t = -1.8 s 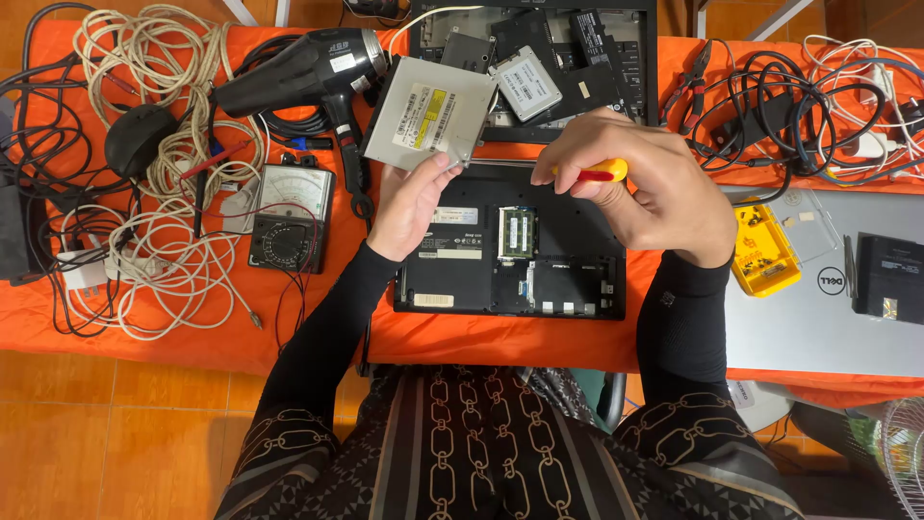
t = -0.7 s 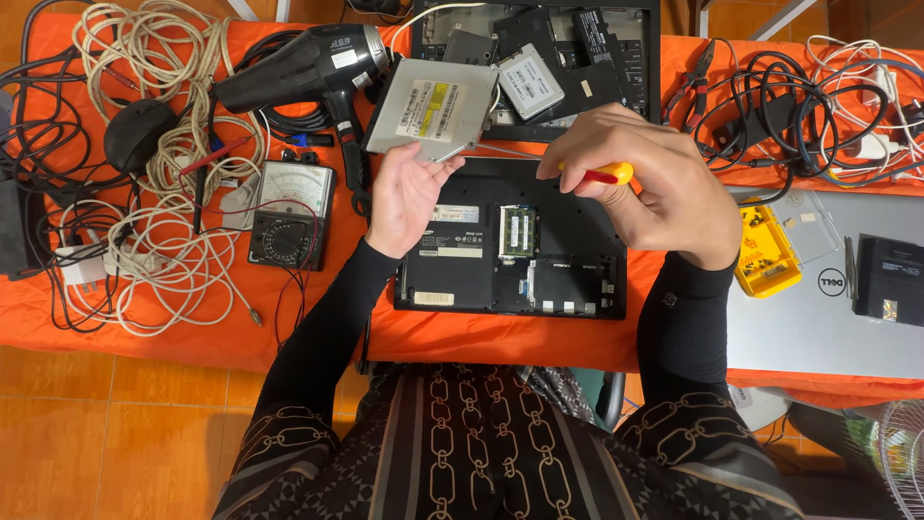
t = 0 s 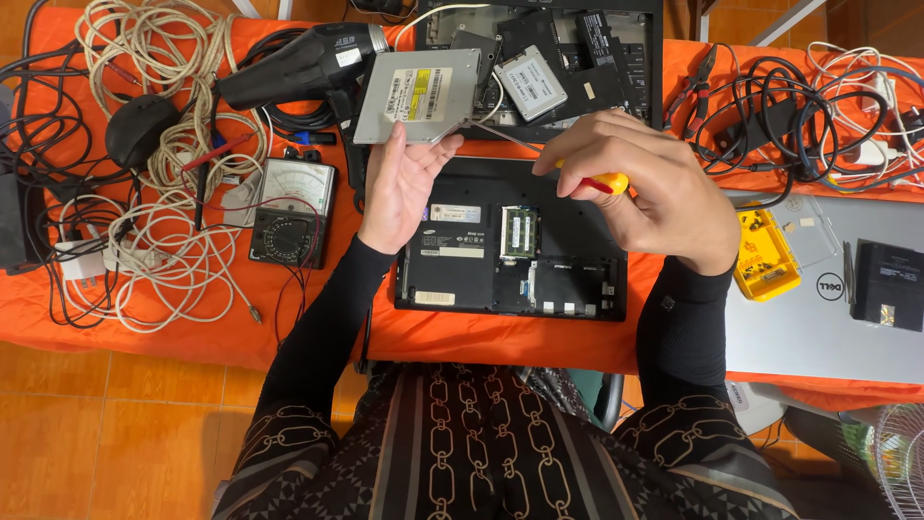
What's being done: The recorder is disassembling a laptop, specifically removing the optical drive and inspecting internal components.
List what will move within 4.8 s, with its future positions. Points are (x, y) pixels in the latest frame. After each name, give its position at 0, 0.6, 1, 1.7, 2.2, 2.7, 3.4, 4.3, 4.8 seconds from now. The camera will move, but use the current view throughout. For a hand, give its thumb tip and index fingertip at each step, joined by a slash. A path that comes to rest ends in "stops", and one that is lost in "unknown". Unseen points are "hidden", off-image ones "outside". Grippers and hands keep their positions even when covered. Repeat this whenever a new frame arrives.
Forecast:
right hand: (581, 186)/(574, 182) (583, 188)/(573, 181) (584, 187)/(572, 180) (587, 188)/(572, 181) (589, 187)/(571, 183) (594, 188)/(577, 184) (592, 188)/(578, 183) (598, 192)/(580, 186) (602, 191)/(582, 186)

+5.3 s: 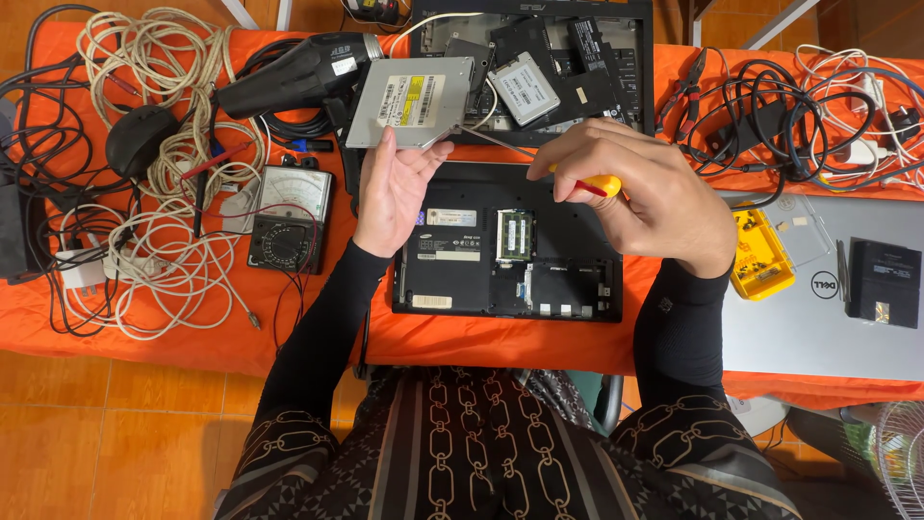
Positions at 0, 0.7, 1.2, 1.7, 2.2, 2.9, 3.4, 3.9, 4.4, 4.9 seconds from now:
yellow and red screwdriver: (563, 172) (562, 173) (563, 172) (563, 172) (567, 169) (561, 172) (553, 177) (561, 164) (576, 158) (643, 115)
left hand: (382, 133)/(423, 117) (383, 133)/(424, 118) (383, 132)/(424, 117) (383, 132)/(422, 114) (388, 132)/(422, 112) (393, 132)/(430, 114) (388, 131)/(426, 114) (386, 131)/(425, 115) (389, 132)/(420, 110) (409, 140)/(430, 108)
right hand: (592, 194)/(572, 190) (589, 194)/(572, 190) (587, 194)/(572, 190) (591, 195)/(574, 191) (590, 192)/(574, 184) (576, 192)/(567, 188) (569, 200)/(561, 198) (554, 186)/(565, 178) (573, 178)/(590, 174) (672, 116)/(684, 106)

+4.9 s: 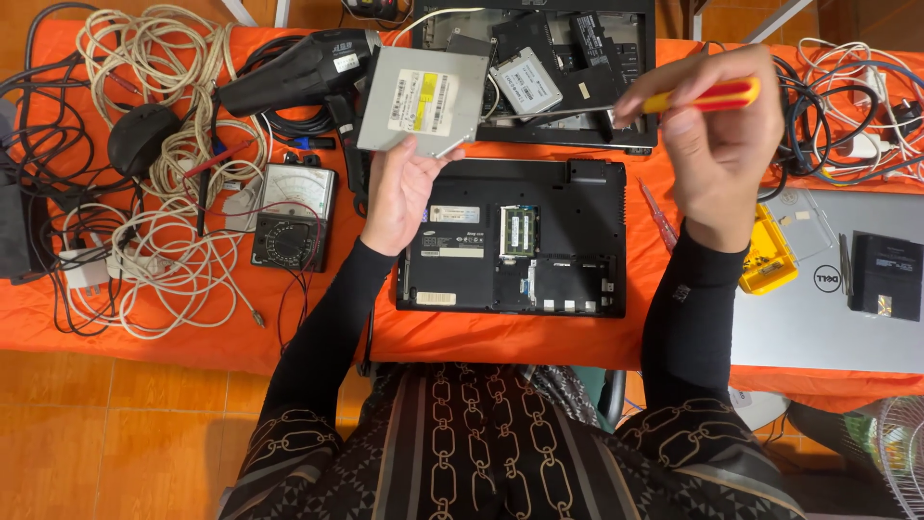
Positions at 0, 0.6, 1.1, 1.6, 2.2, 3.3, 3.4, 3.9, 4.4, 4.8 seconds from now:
silver laptop optical drive: (423, 103) (439, 112) (447, 123) (454, 131) (450, 133) (454, 138) stops
yellow and red screwdriver: (641, 105) (646, 122) (634, 135) (632, 138) (628, 143) (607, 165) stops
left hand: (407, 136)/(427, 103) (428, 143)/(451, 121) (432, 150)/(449, 127) (443, 160)/(449, 129) (457, 175)/(450, 135) (467, 187)/(464, 151) (468, 187)/(466, 153) (465, 188)/(459, 152) (469, 191)/(466, 155) (470, 191)/(467, 155)
right hand: (670, 107)/(682, 96) (698, 116)/(696, 107) (687, 129)/(682, 122) (681, 130)/(677, 122) (674, 132)/(667, 129) (645, 153)/(646, 152) (646, 153)/(645, 153) (653, 150)/(652, 150) (647, 149)/(645, 152) (643, 152)/(642, 154)

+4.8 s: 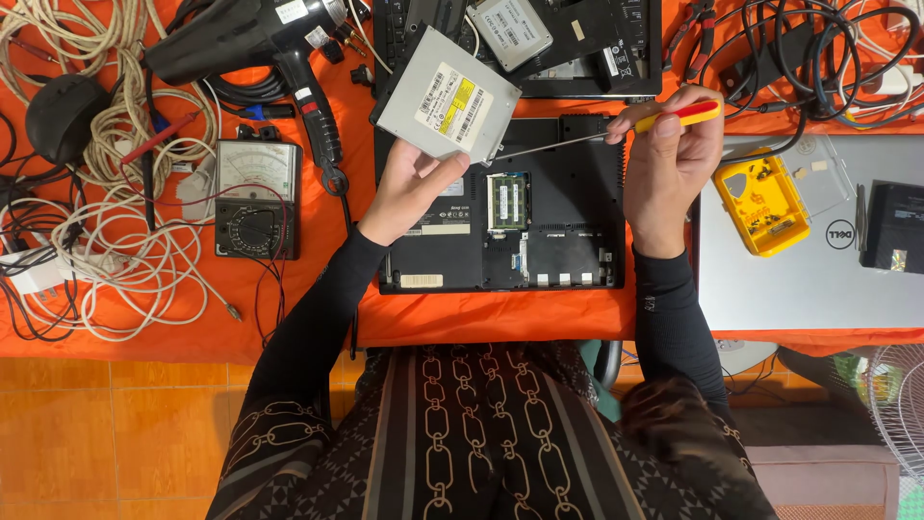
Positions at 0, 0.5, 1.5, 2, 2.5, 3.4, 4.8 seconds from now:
silver laptop optical drive: (446, 100) (446, 100) (439, 88) (435, 86) (430, 86) (417, 82) (410, 73)
yellow and red screwdriver: (624, 130) (622, 132) (557, 97) (573, 81) (590, 81) (587, 91) (592, 98)
left hand: (462, 161)/(457, 116) (462, 161)/(459, 116) (449, 148)/(445, 109) (436, 145)/(436, 104) (420, 137)/(442, 96) (401, 125)/(430, 91) (406, 126)/(425, 85)
right hand: (669, 114)/(667, 113) (667, 117)/(666, 115) (566, 93)/(577, 57) (597, 81)/(604, 48) (625, 83)/(642, 56) (622, 101)/(647, 89) (626, 107)/(648, 98)

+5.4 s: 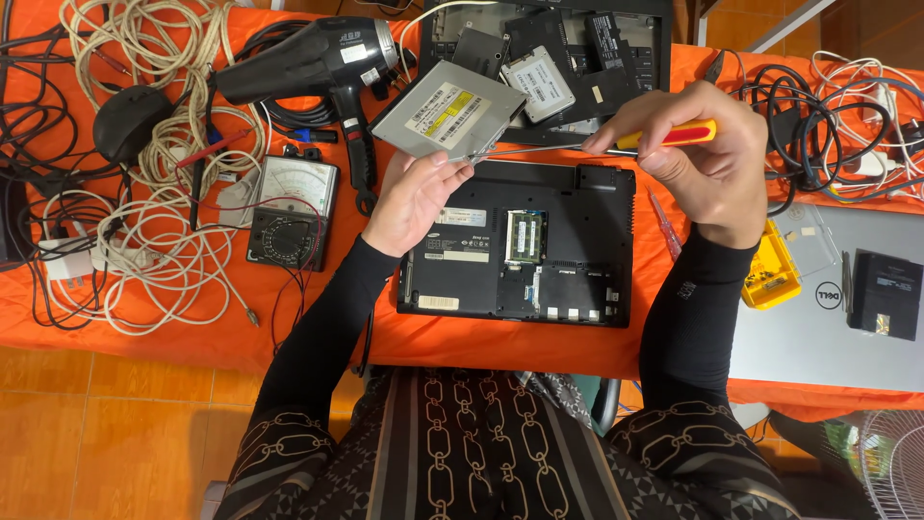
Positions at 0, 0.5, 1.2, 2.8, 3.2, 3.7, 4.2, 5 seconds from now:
right hand: (639, 152)/(653, 143) (637, 148)/(653, 151) (639, 151)/(655, 154) (640, 154)/(656, 156) (639, 153)/(655, 156) (638, 154)/(654, 157) (636, 155)/(653, 150) (621, 167)/(635, 164)

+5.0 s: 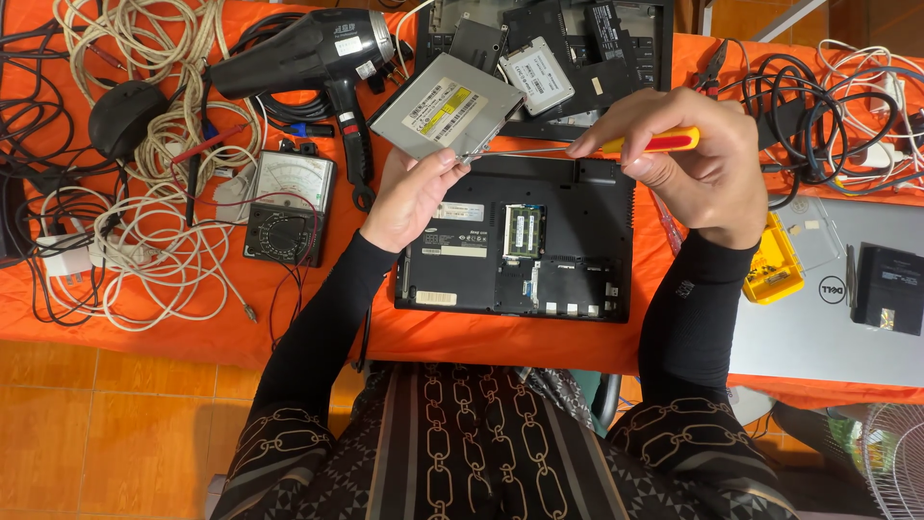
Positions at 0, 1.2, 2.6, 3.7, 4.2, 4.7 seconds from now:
silver laptop optical drive: (446, 108) (444, 110) (446, 110) (445, 115) (464, 135) (478, 150)
yellow and red screwdriver: (596, 147) (586, 157) (597, 156) (654, 111) (694, 80) (667, 84)
left hand: (446, 155)/(452, 124) (450, 158)/(455, 126) (452, 159)/(456, 124) (441, 149)/(455, 119) (432, 144)/(466, 127) (437, 151)/(470, 136)
right hand: (620, 160)/(635, 158) (603, 172)/(624, 178) (618, 174)/(632, 169) (688, 123)/(717, 93) (730, 61)/(814, 1) (713, 61)/outside

